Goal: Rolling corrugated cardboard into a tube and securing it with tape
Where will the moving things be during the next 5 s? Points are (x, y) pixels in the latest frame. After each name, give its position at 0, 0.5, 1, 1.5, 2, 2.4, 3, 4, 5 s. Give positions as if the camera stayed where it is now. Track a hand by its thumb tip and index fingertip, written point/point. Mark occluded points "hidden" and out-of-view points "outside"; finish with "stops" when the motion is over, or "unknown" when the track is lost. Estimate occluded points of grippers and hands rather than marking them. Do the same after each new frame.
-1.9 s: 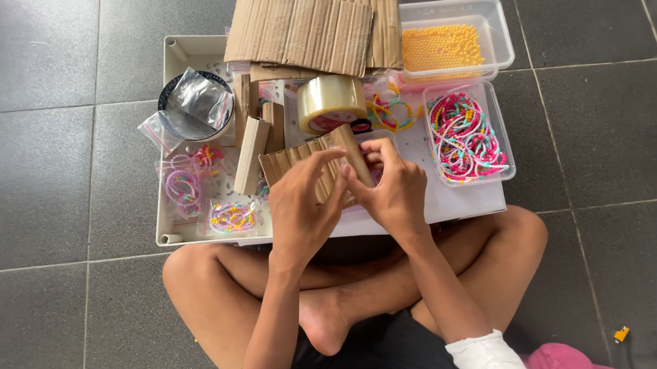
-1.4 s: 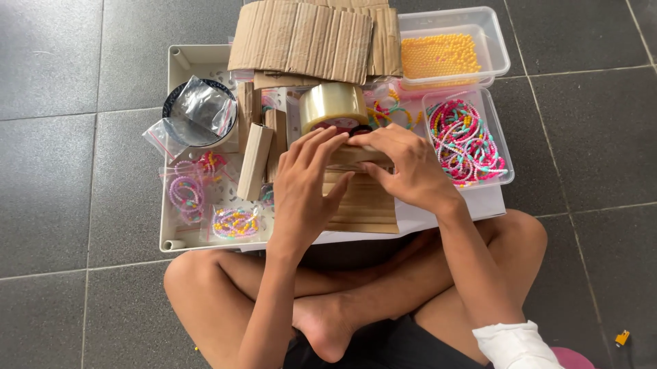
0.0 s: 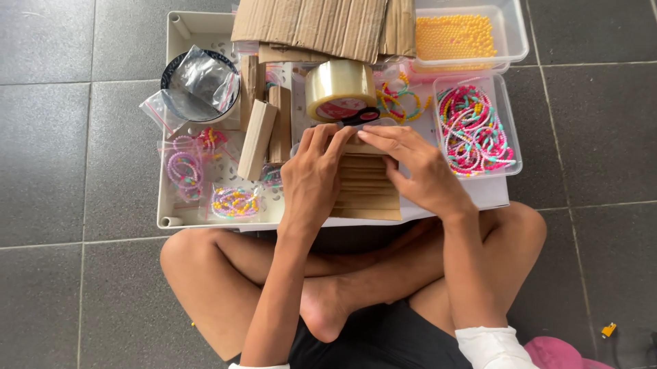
left hand: (337, 152)/(353, 133) (337, 159)/(353, 138) (345, 163)/(355, 142) (353, 166)/(358, 143) (348, 174)/(348, 151) (357, 186)/(351, 149) (356, 175)/(344, 142) (354, 161)/(350, 130) (346, 171)/(350, 147)
right hand: (383, 157)/(356, 135) (386, 149)/(360, 141) (383, 156)/(370, 149) (374, 162)/(370, 156) (369, 166)/(371, 169) (368, 170)/(374, 171) (373, 165)/(366, 143) (373, 169)/(369, 143) (379, 173)/(377, 152)

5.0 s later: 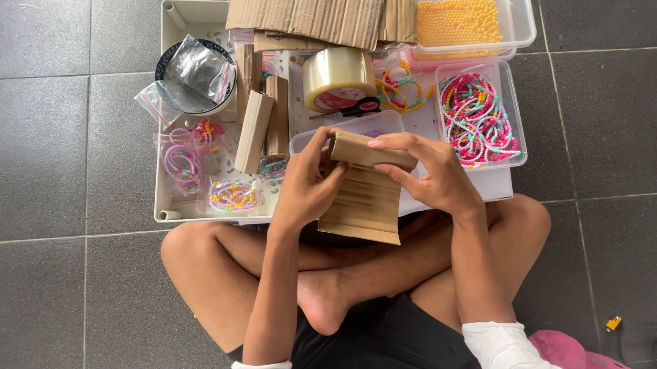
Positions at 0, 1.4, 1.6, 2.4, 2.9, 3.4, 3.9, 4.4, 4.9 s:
small corrugated cardboard piece: (363, 182) (361, 180) (360, 179) (364, 180) (361, 175) (354, 174) (361, 170) (361, 171) (366, 168)
left hand: (344, 163)/(348, 138) (323, 155)/(351, 117) (323, 160)/(354, 116) (343, 163)/(340, 147) (340, 163)/(348, 128) (340, 148)/(335, 116) (348, 150)/(346, 124) (352, 154)/(348, 116) (370, 166)/(355, 134)
right hand: (377, 165)/(375, 143) (373, 163)/(366, 150) (369, 158)/(359, 152) (376, 160)/(369, 143) (372, 152)/(362, 151) (362, 162)/(351, 160) (370, 161)/(366, 135) (367, 163)/(366, 139) (375, 158)/(377, 138)

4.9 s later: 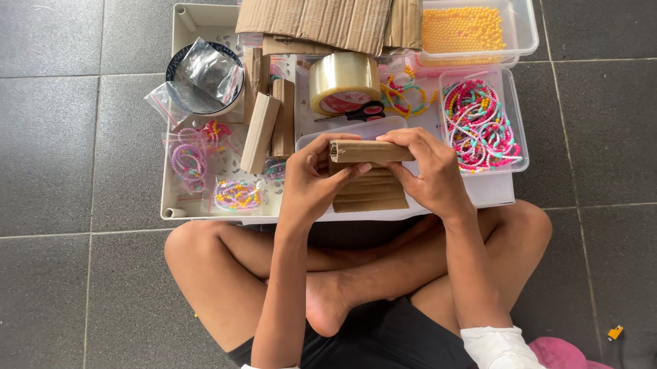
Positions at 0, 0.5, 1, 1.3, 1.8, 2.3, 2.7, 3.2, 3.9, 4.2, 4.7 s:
small corrugated cardboard piece: (370, 169) (371, 171) (372, 165) (365, 163) (362, 151) (361, 151) (363, 152) (360, 150) stops
left hand: (373, 167)/(360, 135) (372, 164)/(365, 150) (371, 155)/(355, 130) (361, 154)/(345, 120) (359, 141)/(336, 93) (361, 144)/(332, 96) (347, 150)/(331, 105) (346, 144)/(333, 110) (347, 151)/(330, 108) (348, 147)/(334, 109) (352, 143)/(329, 102)
right hand: (379, 159)/(381, 140) (382, 163)/(385, 142) (379, 156)/(382, 139) (374, 159)/(378, 130) (368, 153)/(380, 128) (367, 155)/(379, 132) (369, 152)/(381, 129) (367, 149)/(371, 122) (368, 152)/(367, 124) (370, 150)/(369, 128) (375, 151)/(368, 132)

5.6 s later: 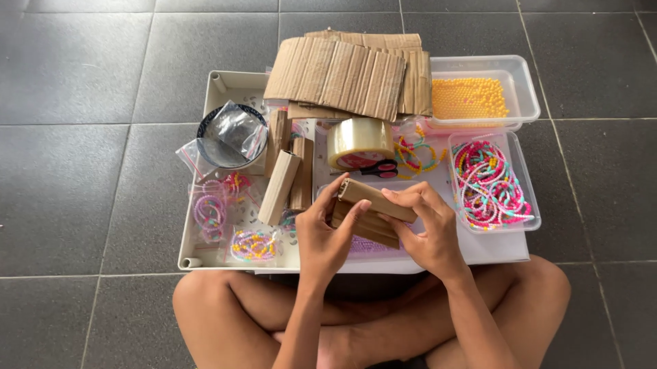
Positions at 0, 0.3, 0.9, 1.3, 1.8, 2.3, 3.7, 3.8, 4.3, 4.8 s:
small corrugated cardboard piece: (374, 208) (372, 209) (374, 208) (371, 204) (370, 207) (369, 203) (369, 188) (370, 188) (370, 189) (377, 189)
strip of clear tape: hidden hidden hidden hidden hidden hidden (408, 121) (406, 123) (412, 142) (396, 224)
left hand: (368, 203)/(347, 173) (358, 204)/(334, 166) (366, 208)/(334, 168) (362, 210)/(331, 165) (367, 215)/(333, 168) (364, 210)/(327, 165) (367, 195)/(365, 180) (366, 196)/(364, 180) (370, 198)/(366, 179) (385, 202)/(372, 160)
right hand: (382, 214)/(383, 193) (375, 222)/(380, 194) (376, 218)/(380, 196) (371, 217)/(372, 184) (370, 222)/(373, 197) (366, 218)/(372, 192) (411, 129)/(412, 116) (410, 123)/(412, 121) (416, 151)/(417, 149) (405, 223)/(415, 207)

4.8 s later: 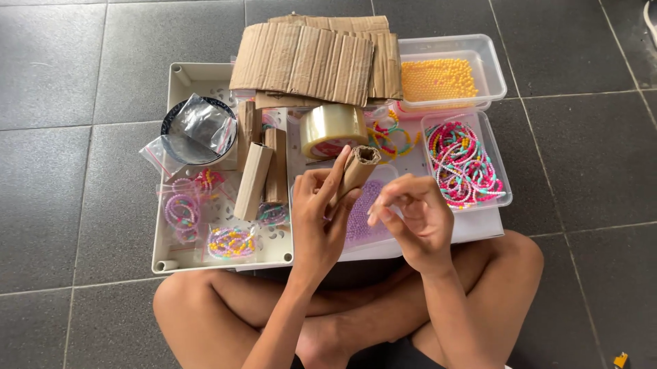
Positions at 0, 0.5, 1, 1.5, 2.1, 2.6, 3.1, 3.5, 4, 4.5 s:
small corrugated cardboard piece: (352, 177) (355, 186) (355, 190) (358, 191) (358, 190) (360, 194) (365, 192) (369, 190) (368, 190) (366, 186)
strip of clear tape: (373, 211) (388, 195) (394, 200) (378, 184) (374, 185) (367, 198) (395, 177) (392, 176) (389, 182) (377, 182)
left hand: (360, 190)/(345, 148) (362, 199)/(361, 168) (367, 202)/(365, 189) (360, 205)/(368, 196) (357, 207)/(360, 196) (356, 212)/(355, 207) (360, 206)/(362, 205) (363, 206)/(365, 198) (363, 206)/(369, 191) (360, 203)/(363, 195)
right hand: (381, 210)/(391, 193) (394, 183)/(414, 171) (387, 192)/(409, 175) (382, 184)/(400, 162) (376, 192)/(405, 169) (368, 207)/(401, 169) (398, 183)/(453, 156) (398, 199)/(452, 153) (393, 205)/(442, 158) (376, 194)/(424, 161)

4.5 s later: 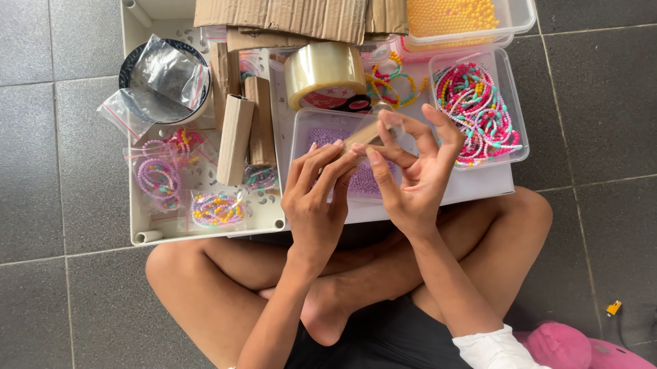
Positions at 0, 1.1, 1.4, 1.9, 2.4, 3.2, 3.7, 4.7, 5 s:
strip of clear tape: (374, 136) (360, 140) (361, 141) (364, 143) (372, 147) (370, 154) (370, 157) (361, 161) (356, 164)
left hand: (355, 162)/(358, 153) (352, 162)/(349, 160) (353, 162)/(349, 162) (355, 165)/(352, 168) (355, 168)/(349, 172) (360, 168)/(351, 169) (359, 167)/(336, 164) (348, 171)/(326, 171) (354, 169)/(332, 160)
right hand: (373, 151)/(432, 109) (355, 153)/(403, 117) (355, 154)/(399, 120) (355, 158)/(396, 129) (384, 135)/(411, 106) (388, 128)/(416, 106) (389, 135)/(420, 116) (376, 144)/(403, 123) (367, 147)/(396, 117)

